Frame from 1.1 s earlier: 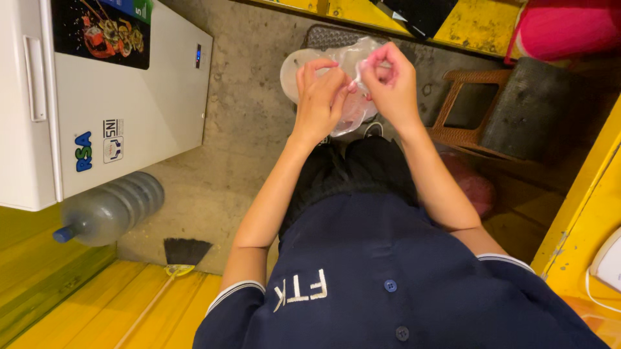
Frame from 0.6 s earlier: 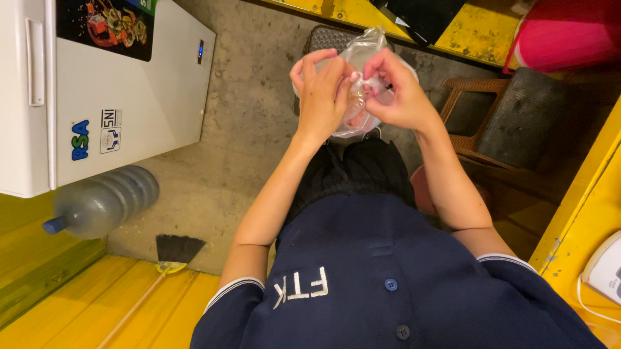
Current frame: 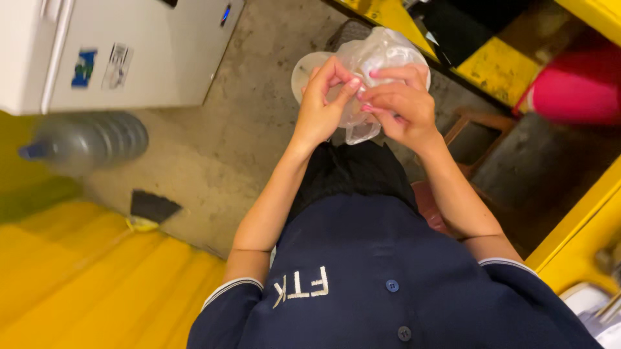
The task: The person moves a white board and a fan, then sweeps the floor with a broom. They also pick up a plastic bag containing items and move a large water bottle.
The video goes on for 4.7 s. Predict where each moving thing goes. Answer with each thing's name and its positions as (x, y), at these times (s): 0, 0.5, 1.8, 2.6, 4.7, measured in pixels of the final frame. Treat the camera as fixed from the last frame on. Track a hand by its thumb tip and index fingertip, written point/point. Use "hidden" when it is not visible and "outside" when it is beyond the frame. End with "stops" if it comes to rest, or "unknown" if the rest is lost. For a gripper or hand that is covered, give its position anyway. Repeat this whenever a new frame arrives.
clear plastic bag with items: (361, 78) (288, 130) (95, 150) (155, 107) (110, 175)
large blue water bottle: (89, 141) (89, 141) (89, 141) (94, 144) (223, 247)
broom with black bristles: (143, 223) (143, 223) (143, 223) (143, 223) (136, 210)
left hand: (357, 83)/(349, 78) (267, 110)/(262, 114) (56, 176)/(44, 180) (58, 145)/(30, 149) (209, 252)/(207, 275)
right hand: (365, 104)/(371, 103) (315, 151)/(315, 153) (99, 146)/(99, 143) (158, 100)/(152, 96) (11, 200)/(20, 193)

